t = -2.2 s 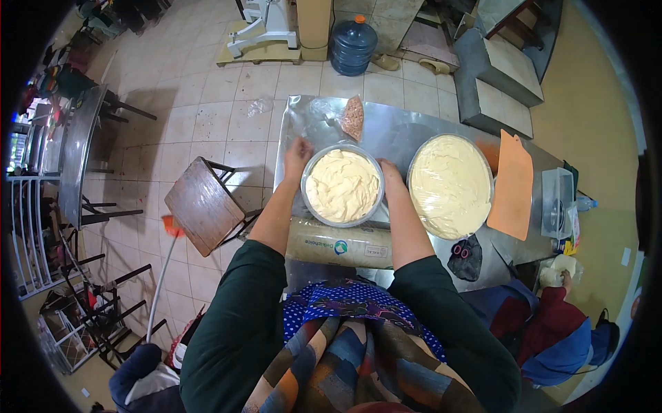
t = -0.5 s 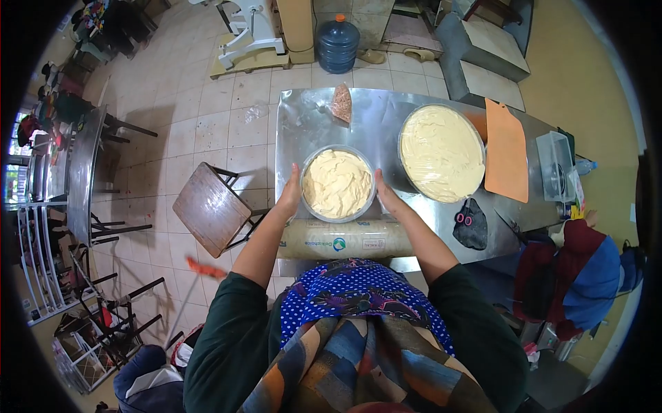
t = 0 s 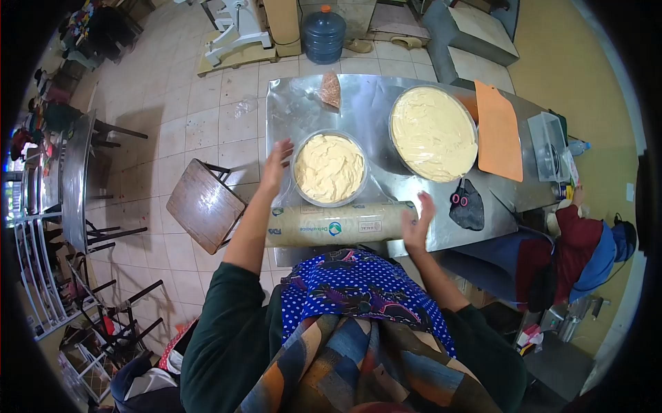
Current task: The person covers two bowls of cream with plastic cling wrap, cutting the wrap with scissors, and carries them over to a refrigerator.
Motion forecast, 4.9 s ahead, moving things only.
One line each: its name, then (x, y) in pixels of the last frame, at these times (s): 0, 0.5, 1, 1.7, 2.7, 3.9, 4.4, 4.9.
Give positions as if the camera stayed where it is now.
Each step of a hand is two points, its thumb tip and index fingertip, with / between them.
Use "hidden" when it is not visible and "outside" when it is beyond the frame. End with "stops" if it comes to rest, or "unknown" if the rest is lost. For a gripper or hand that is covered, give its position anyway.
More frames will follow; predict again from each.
roll of cling wrap: (339, 224) (339, 224) (342, 229) (337, 230) (335, 244) stops
scissors with pink and black handles: (459, 194) (459, 194) (459, 194) (459, 194) (459, 195) (419, 224) (402, 228) (381, 229)
left hand: (278, 144)/(290, 143) (272, 245)/(271, 235) (268, 221)/(273, 223) (269, 226)/(273, 232) (271, 224)/(262, 233) stops
right hand: (405, 212)/(418, 196) (413, 231)/(409, 232) (413, 209)/(408, 220) (315, 212)/(297, 186) (461, 200)/(467, 199) (424, 237)/(416, 227) (410, 238)/(404, 231) (387, 239)/(383, 232)

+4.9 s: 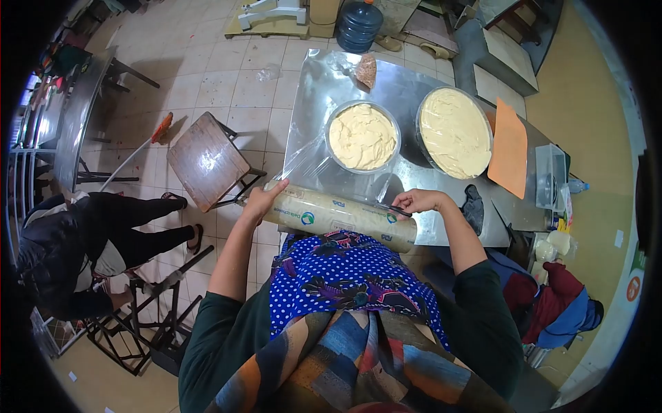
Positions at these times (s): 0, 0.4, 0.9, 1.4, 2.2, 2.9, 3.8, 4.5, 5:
roll of cling wrap: (339, 217) (339, 217) (340, 216) (340, 216) (339, 217) (339, 217) (356, 219) stops
scissors with pink and black handles: (394, 209) (368, 202) (344, 199) (323, 195) (337, 198) (362, 205) (424, 185) stops
left hand: (286, 182)/(274, 193) (287, 182)/(275, 191) (286, 183)/(275, 193) (285, 183)/(272, 193) (279, 179)/(267, 195) (283, 194)/(280, 198) (342, 172)/(327, 149) (334, 155)/(336, 158) (332, 146)/(337, 155)
right hand: (399, 218)/(394, 212) (372, 211)/(372, 203) (348, 210)/(353, 201) (325, 205)/(332, 197) (331, 207)/(342, 200) (373, 216)/(372, 207) (373, 176)/(377, 167) (384, 156)/(383, 162) (385, 159)/(381, 161)

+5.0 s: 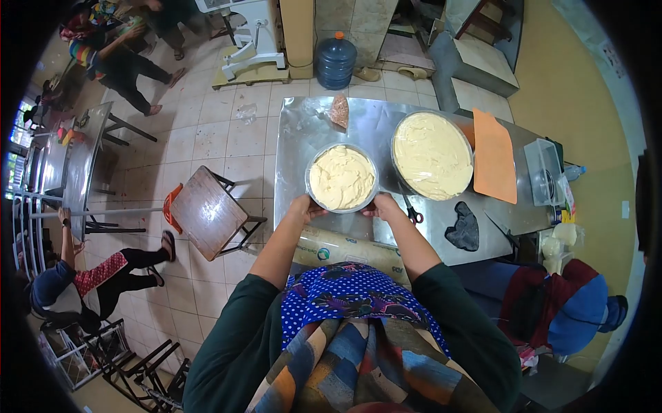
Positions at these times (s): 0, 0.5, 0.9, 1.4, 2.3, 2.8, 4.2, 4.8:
roll of cling wrap: (346, 253) (346, 253) (346, 253) (346, 253) (346, 253) (331, 256) outside outside
left hand: (315, 190)/(322, 197) (302, 180)/(321, 181) (292, 177)/(305, 168) (287, 181)/(297, 175) (298, 205)/(292, 193) (299, 262)/(276, 260) outside (346, 385)/(353, 377)
right hand: (367, 194)/(364, 196) (398, 171)/(374, 168) (386, 163)/(369, 153) (392, 164)/(375, 165) (336, 226)/(331, 213) (397, 235)/(407, 240) outside outside

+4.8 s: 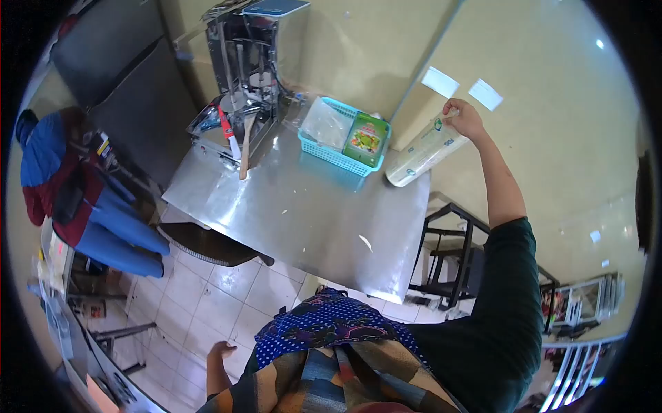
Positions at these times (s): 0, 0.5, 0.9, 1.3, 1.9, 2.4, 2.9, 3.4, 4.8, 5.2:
large steel bowl of cream: outside outside outside outside outside outside outside outside outside (124, 384)
roll of cling wrap: (425, 149) (410, 129) hidden hidden hidden hidden hidden hidden (425, 126) (425, 126)
left hand: (239, 347)/(231, 344) (257, 350)/(260, 350) unknown
right hand: (447, 124)/(449, 115) (427, 102)/(420, 76) unknown

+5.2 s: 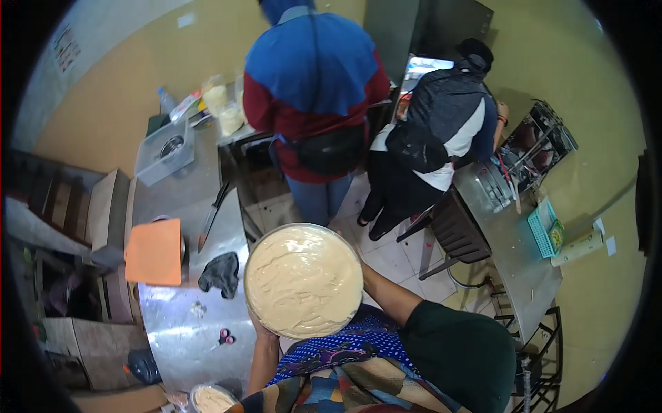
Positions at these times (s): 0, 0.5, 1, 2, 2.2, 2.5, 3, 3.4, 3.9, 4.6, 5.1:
large steel bowl of cream: (304, 281) (408, 229) (438, 234) (504, 218) (509, 208) (505, 196) (493, 184) (491, 174) (490, 173) (453, 148) (453, 148)
left hand: (255, 293)/(267, 280) (361, 218)/(379, 217) (398, 213)/(414, 217) (482, 193)/(489, 199) (488, 181)/(495, 188) (487, 170)/(493, 178) (473, 164)/(479, 172) (470, 152)/(477, 162) (458, 156)/(464, 164) (427, 222)/(428, 221) (274, 400)/(270, 394)
right hand: (340, 233)/(321, 241) (443, 209)/(425, 209) (475, 225)/(458, 219) (518, 221)/(507, 216) (520, 218)/(510, 212) (514, 212)/(505, 207) unknown

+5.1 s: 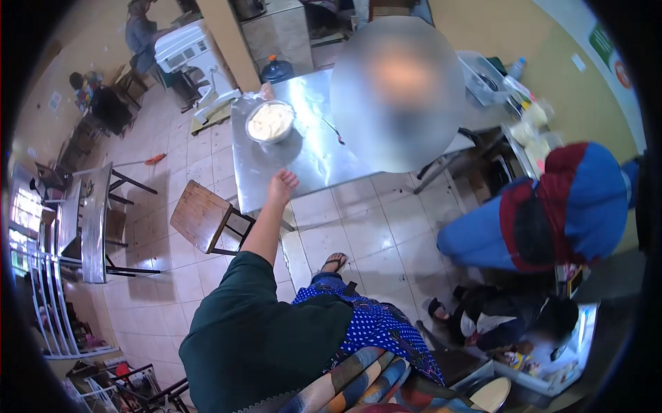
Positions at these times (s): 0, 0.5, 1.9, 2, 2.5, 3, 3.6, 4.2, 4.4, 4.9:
small bowl of cream: (270, 123) (270, 123) (360, 195) (385, 213) (464, 340) (495, 379) (503, 378) (509, 378) (510, 378) (515, 374)
left hand: (283, 169)/(288, 168) (277, 134)/(281, 136) (340, 174)/(358, 180) (371, 189)/(386, 199) (471, 316)/(471, 326) (518, 353)/(505, 367) unknown
right hand: (454, 374)/(460, 375) (426, 252)/(428, 249) (413, 181)/(387, 175) (442, 214)/(418, 202) (491, 376)/(489, 353) (502, 409)/(506, 389) (543, 404)/(545, 405) (549, 409)/outside stops

